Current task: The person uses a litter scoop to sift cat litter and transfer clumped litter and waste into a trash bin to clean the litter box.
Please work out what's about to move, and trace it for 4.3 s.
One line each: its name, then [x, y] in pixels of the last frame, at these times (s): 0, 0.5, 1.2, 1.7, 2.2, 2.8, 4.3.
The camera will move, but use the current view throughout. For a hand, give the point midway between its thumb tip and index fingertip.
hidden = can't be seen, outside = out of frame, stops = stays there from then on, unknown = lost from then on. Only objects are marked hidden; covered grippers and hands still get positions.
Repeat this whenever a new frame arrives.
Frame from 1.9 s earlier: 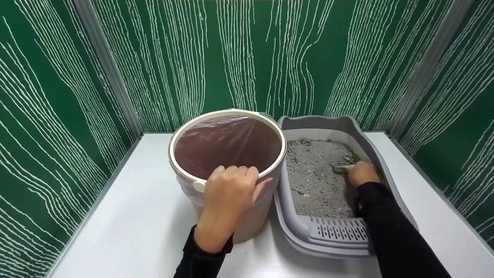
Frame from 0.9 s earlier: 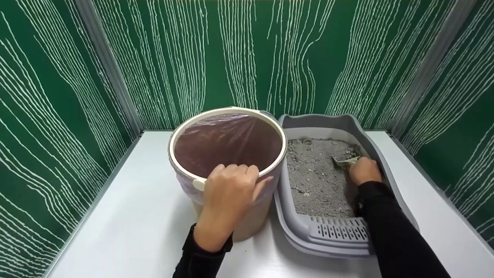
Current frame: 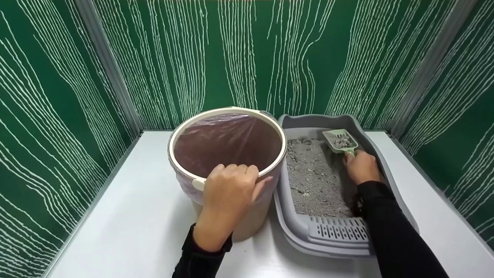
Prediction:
light green litter scoop: [341, 142] [335, 141] [334, 144] [331, 143] [331, 142] [331, 139] [246, 132]
right hand: [359, 154] [355, 154] [356, 155] [354, 151] [351, 153] [352, 151] [282, 136]

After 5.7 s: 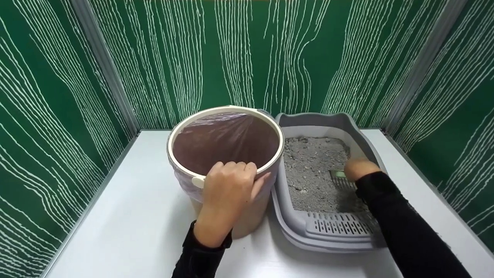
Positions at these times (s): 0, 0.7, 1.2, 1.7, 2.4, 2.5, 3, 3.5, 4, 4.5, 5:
light green litter scoop: hidden [337, 165] [337, 161] [337, 157] [339, 146] stops

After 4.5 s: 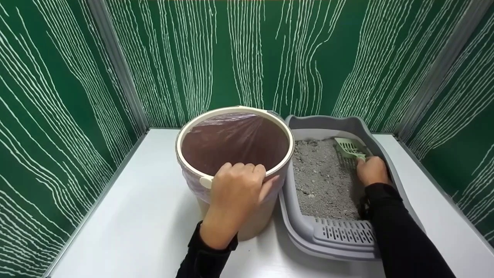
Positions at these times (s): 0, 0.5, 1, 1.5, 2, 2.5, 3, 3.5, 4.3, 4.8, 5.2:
light green litter scoop: [350, 149] [349, 150] [350, 149] [345, 144] [346, 134] [334, 118] [267, 117] [251, 134] [331, 185] [316, 178] [307, 174]
right hand: [369, 162] [370, 164] [369, 160] [367, 154] [365, 149] [355, 129] [302, 123] [292, 130] [346, 182] unknown

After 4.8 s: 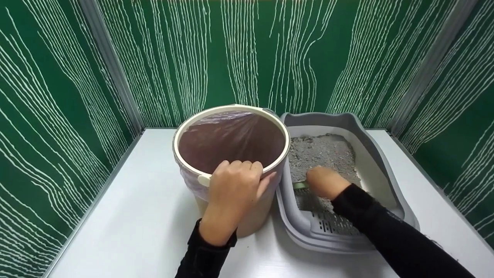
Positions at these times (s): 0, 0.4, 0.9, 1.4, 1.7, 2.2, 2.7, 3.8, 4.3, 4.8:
light green litter scoop: [312, 174] [303, 170] [295, 166] [297, 164] [296, 157] [298, 143] [302, 139] [304, 138] stops

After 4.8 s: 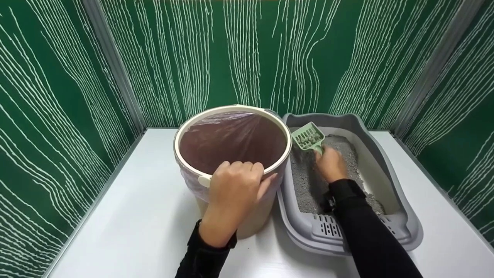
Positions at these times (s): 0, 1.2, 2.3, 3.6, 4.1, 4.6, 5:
light green litter scoop: [309, 137] [293, 90] [249, 143] [352, 128] [347, 139] [345, 143] [353, 151]
beige trash bin with plastic liner: [232, 164] [232, 164] [232, 165] [194, 159] stops
gray litter box: [343, 184] [343, 184] [343, 184] [343, 184] [342, 184] [342, 183] [333, 182]
left hand: [274, 176] [273, 176] [272, 176] [231, 163] [317, 220] [324, 225] [293, 204]
right hand: [329, 148] [324, 100] [294, 132] [387, 134] [379, 144] [386, 145] [397, 159]

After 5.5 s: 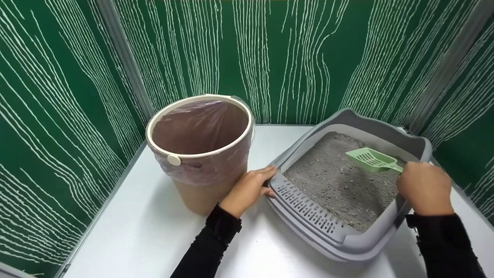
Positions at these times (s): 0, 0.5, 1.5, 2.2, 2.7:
light green litter scoop: [374, 160] [386, 154] [389, 165] [364, 177] [367, 182]
gray litter box: [348, 181] [348, 183] [344, 178] [340, 172] [342, 176]
left hand: [285, 179] [353, 229] [349, 230] [293, 197] [294, 206]
right hand: [418, 180] [415, 165] [416, 176] [388, 193] [393, 200]

